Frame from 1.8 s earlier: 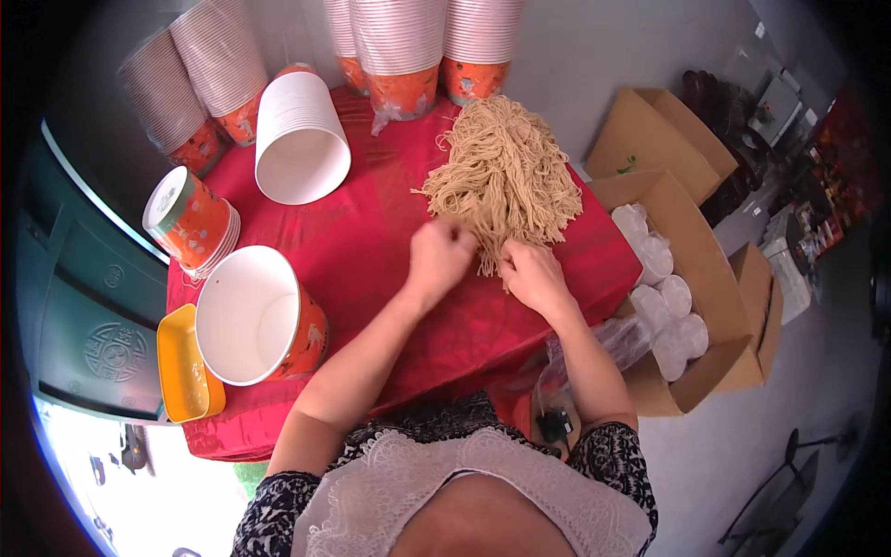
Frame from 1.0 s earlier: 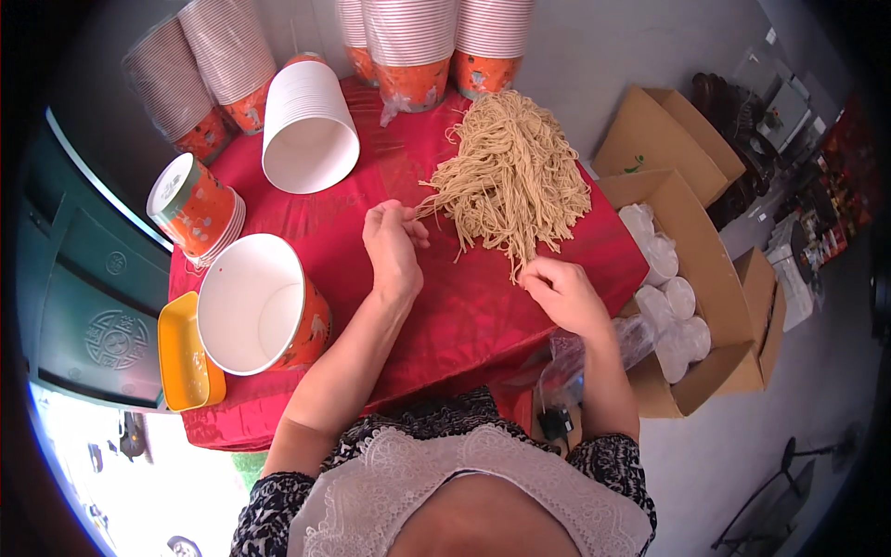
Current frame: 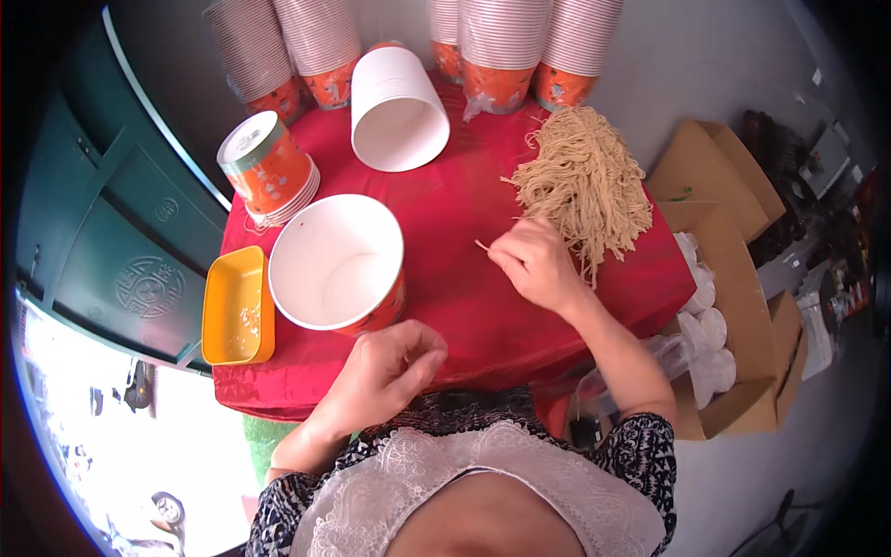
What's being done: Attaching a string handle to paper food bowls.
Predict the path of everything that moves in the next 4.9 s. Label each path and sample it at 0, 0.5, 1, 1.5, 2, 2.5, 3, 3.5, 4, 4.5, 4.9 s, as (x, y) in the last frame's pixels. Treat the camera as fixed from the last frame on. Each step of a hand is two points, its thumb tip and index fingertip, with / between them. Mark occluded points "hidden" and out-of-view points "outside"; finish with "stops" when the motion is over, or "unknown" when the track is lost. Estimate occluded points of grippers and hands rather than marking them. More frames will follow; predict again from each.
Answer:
orange paper bowl with white interior: (338, 266) (338, 266) (338, 266) (338, 266) (338, 266) (338, 266) (345, 259) (342, 259) (364, 245) stops
single tan string: (503, 256) (510, 297) (486, 324) (483, 312) (479, 299) (474, 296) (469, 294) (468, 289) (499, 257) (424, 252) (423, 240)
left hand: (443, 365)/(442, 357) (429, 343)/(423, 346) (398, 373)/(393, 382) (322, 342)/(317, 347) (320, 292)/(314, 299) (334, 290)/(335, 275) (366, 310)/(381, 297) (359, 308)/(351, 312) (413, 263)/(412, 268) (423, 263)/(421, 263) (420, 258)/(415, 263)
right hand: (493, 253)/(500, 257) (454, 354)/(457, 354) (415, 381)/(421, 374) (418, 341)/(426, 348) (410, 321)/(415, 333) (403, 321)/(410, 331) (393, 312)/(402, 320) (398, 320)/(403, 317) (438, 265)/(434, 266) (452, 255)/(439, 265) (443, 258)/(437, 245)

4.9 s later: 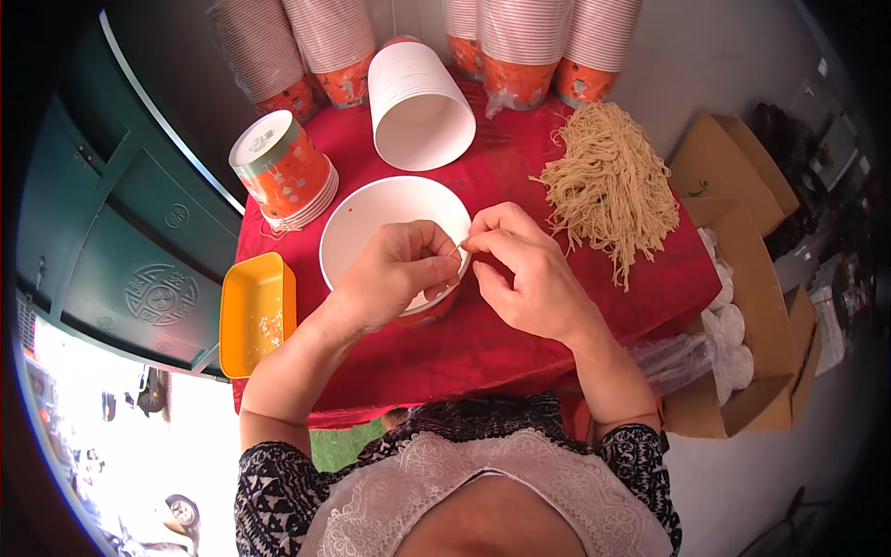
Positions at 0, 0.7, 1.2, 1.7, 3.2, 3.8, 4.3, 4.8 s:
single tan string: (461, 246) (535, 249) (540, 246) (539, 241) (530, 268) (530, 257) stops
left hand: (458, 265)/(452, 271) (454, 262)/(446, 267) (451, 276)/(442, 270) (443, 271)/(436, 262) (439, 266)/(433, 261) (442, 293)/(440, 287) (444, 273)/(441, 266) (445, 278)/(438, 271)
right hand: (482, 265)/(476, 252) (470, 280)/(476, 279) (471, 258)/(471, 253) (472, 254)/(462, 238) (473, 282)/(477, 282) (464, 268)/(470, 266) (460, 280)/(463, 275) (468, 272)/(460, 278)

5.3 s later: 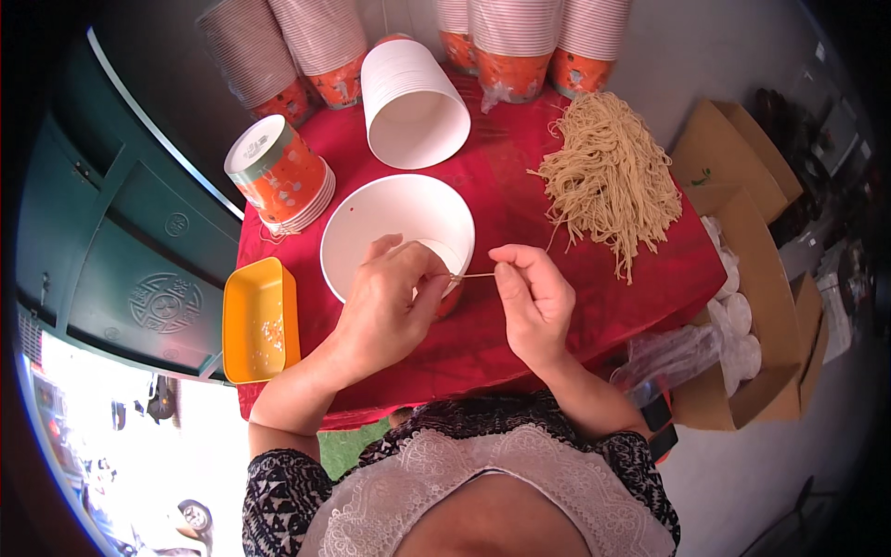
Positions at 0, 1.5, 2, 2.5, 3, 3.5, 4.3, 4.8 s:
orange paper bowl with white interior: (398, 245) (422, 240) (421, 248) (421, 248) (421, 248) (431, 248) (417, 246) (417, 245)
single tan string: (486, 274) (550, 236) (520, 252) (512, 255) (494, 237) (481, 234) (467, 230) (467, 232)
left hand: (441, 281)/(436, 282) (412, 305)/(418, 298) (519, 350)/(526, 326) (509, 330)/(521, 326) (498, 333)/(494, 325) (441, 254)/(432, 253) (441, 276)/(448, 275) (457, 295)/(466, 281)
right hand: (499, 265)/(494, 255) (672, 290)/(651, 280) (622, 277)/(610, 280) (592, 287)/(574, 277) (518, 332)/(513, 322) (520, 299)/(528, 302) (486, 305)/(496, 308) (480, 296)/(488, 295)

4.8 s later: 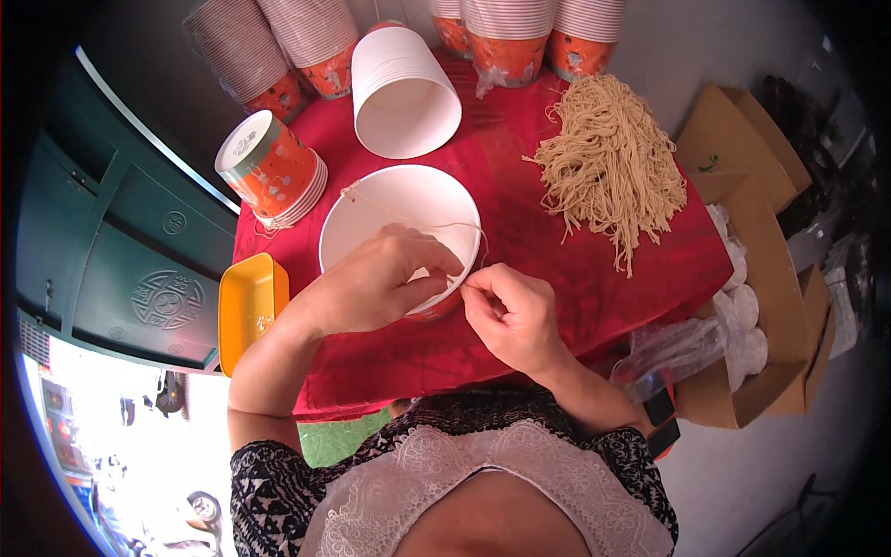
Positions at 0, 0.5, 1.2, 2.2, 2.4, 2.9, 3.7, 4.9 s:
single tan string: (452, 224) (454, 225) (457, 226) (454, 226) (456, 224) (453, 225) (460, 254) (454, 247)
left hand: (442, 291)/(451, 276) (426, 293)/(417, 292) (442, 266)/(452, 279) (440, 297)/(425, 296) (448, 301)/(427, 297) (453, 300)/(426, 303) (458, 289)/(458, 283) (456, 270)/(451, 269)
right hand: (468, 291)/(475, 290) (469, 295)/(474, 288) (466, 294)/(471, 289) (463, 293)/(469, 290) (462, 293)/(468, 290) (461, 294)/(470, 293) (473, 254)/(467, 240) (474, 273)/(479, 266)

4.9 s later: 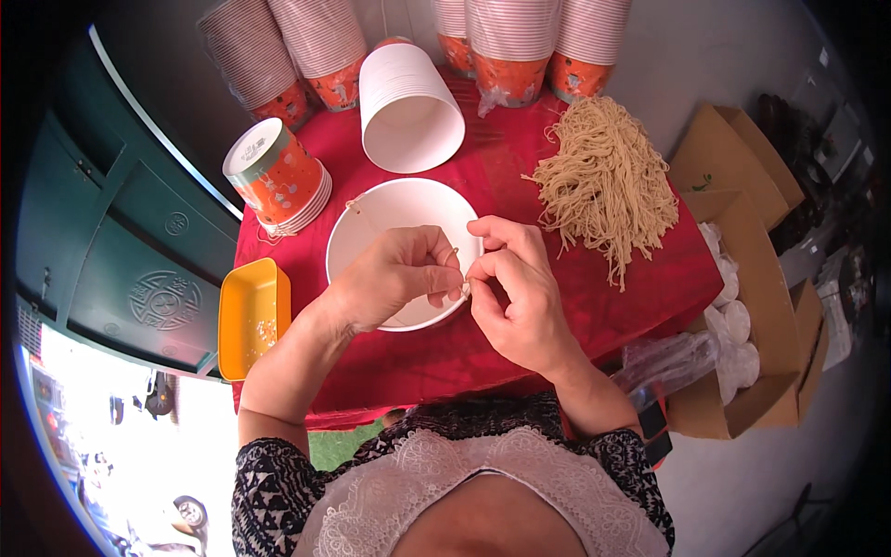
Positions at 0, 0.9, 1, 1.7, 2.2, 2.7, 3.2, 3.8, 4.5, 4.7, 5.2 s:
single tan string: (458, 259) (464, 261) (463, 260) (398, 241) (395, 236) (383, 231) (440, 254) (440, 252) (457, 275) (458, 280) (467, 287)
left hand: (459, 280)/(454, 279) (460, 287)/(455, 280) (457, 288)/(451, 280) (455, 287)/(444, 283) (460, 283)/(443, 277) (443, 268)/(430, 274) (431, 258)/(423, 264) (436, 255)/(423, 257) (448, 273)/(441, 268) (445, 281)/(438, 277) (451, 301)/(449, 295)
right hand: (476, 284)/(481, 277) (486, 269)/(484, 265) (485, 272)/(481, 266) (472, 274)/(468, 267) (477, 270)/(489, 267) (483, 281)/(497, 281) (511, 274)/(503, 272) (480, 289)/(483, 285) (474, 283)/(479, 277) stops

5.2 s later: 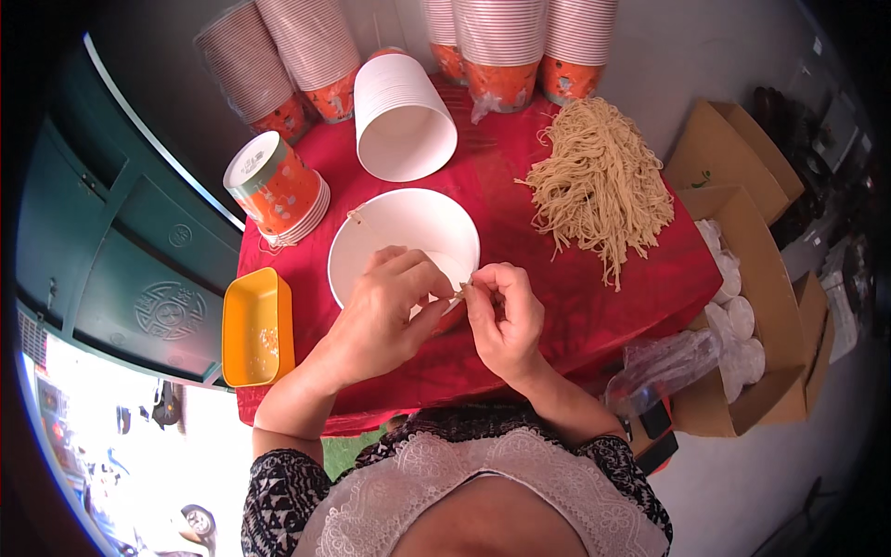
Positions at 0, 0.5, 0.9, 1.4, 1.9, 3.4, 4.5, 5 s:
orange paper bowl with white interior: (404, 258) (402, 259) (402, 258) (402, 259) (401, 258) (401, 257) (338, 240) (170, 199)
single tan string: (458, 291) (455, 290) (452, 296) (451, 294) (451, 294) (454, 250) hidden hidden
left hand: (443, 304)/(440, 299) (443, 305)/(443, 295) (443, 292)/(438, 276) (438, 289)/(436, 280) (445, 306)/(452, 289) (425, 312)/(428, 308) (290, 319)/(286, 317) (143, 227)/(139, 226)
right hand: (467, 288)/(476, 279) (463, 292)/(467, 288) (459, 301)/(464, 292) (464, 299)/(464, 294) (463, 295)/(461, 297) (495, 270)/(496, 269) (430, 314)/(428, 296) (487, 304)/(477, 297)

